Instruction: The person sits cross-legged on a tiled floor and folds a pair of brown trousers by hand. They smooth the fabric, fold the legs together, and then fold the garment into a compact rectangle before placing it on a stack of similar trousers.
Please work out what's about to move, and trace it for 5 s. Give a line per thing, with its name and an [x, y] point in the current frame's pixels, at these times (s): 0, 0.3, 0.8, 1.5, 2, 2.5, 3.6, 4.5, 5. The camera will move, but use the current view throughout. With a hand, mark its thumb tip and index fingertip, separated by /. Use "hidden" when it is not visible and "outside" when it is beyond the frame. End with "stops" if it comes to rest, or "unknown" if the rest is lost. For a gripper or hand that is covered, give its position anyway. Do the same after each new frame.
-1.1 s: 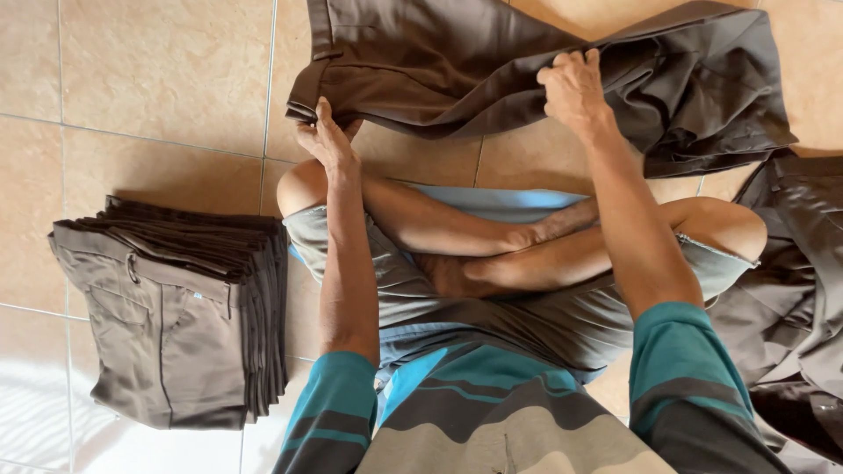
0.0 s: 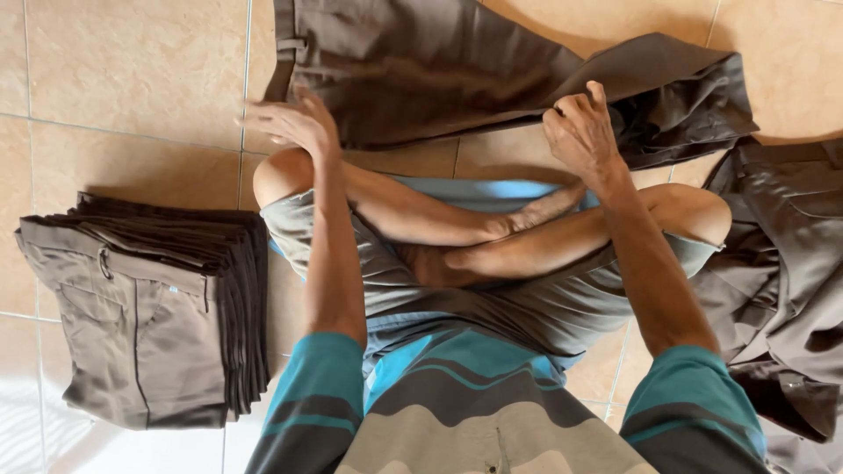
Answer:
brown trousers: [507, 79] [499, 69] [456, 88] [480, 35] [459, 74] [406, 73] [390, 94] [385, 89] [393, 87]
left hand: [307, 84]/[270, 98] [515, 126]/[513, 80] [347, 28]/outside [291, 84]/[299, 65] [401, 133]/[405, 105] [363, 114]/[356, 79] [356, 100]/[346, 72] [358, 109]/[345, 75] [374, 107]/[349, 71]
right hand: [560, 110]/[562, 127] [553, 101]/[548, 107] [534, 108]/[537, 98] [606, 111]/[611, 76] [537, 145]/[534, 143] [559, 103]/[569, 108] [572, 110]/[589, 110] [456, 46]/[473, 34] [479, 37]/[482, 23]

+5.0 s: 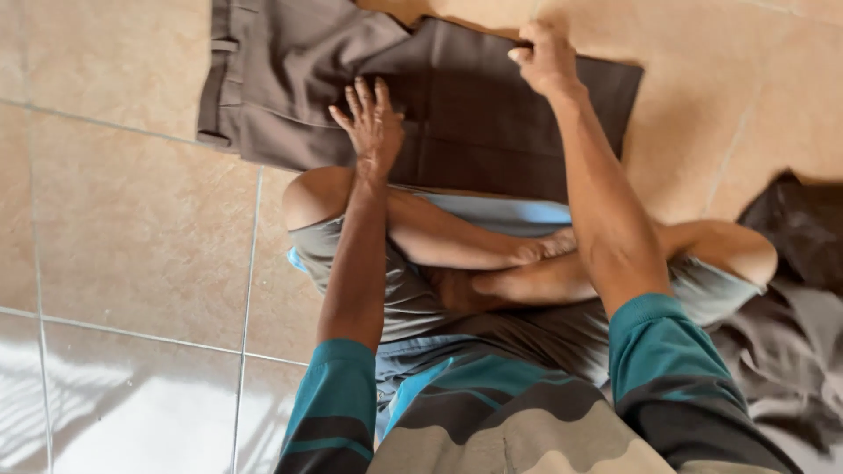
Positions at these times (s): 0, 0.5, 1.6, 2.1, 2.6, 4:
brown trousers: [421, 99] [432, 95] [418, 88] [415, 89] [424, 86] [443, 98]
left hand: [400, 117]/[377, 80] [412, 148]/[380, 100] [413, 143]/[393, 97] [413, 145]/[393, 98] [409, 136]/[396, 95] [419, 128]/[416, 110]
right hand: [518, 52]/[522, 38] [593, 155]/[617, 148] [610, 131]/[611, 143] [580, 146]/[583, 130] [606, 130]/[611, 132] [599, 131]/[625, 129]

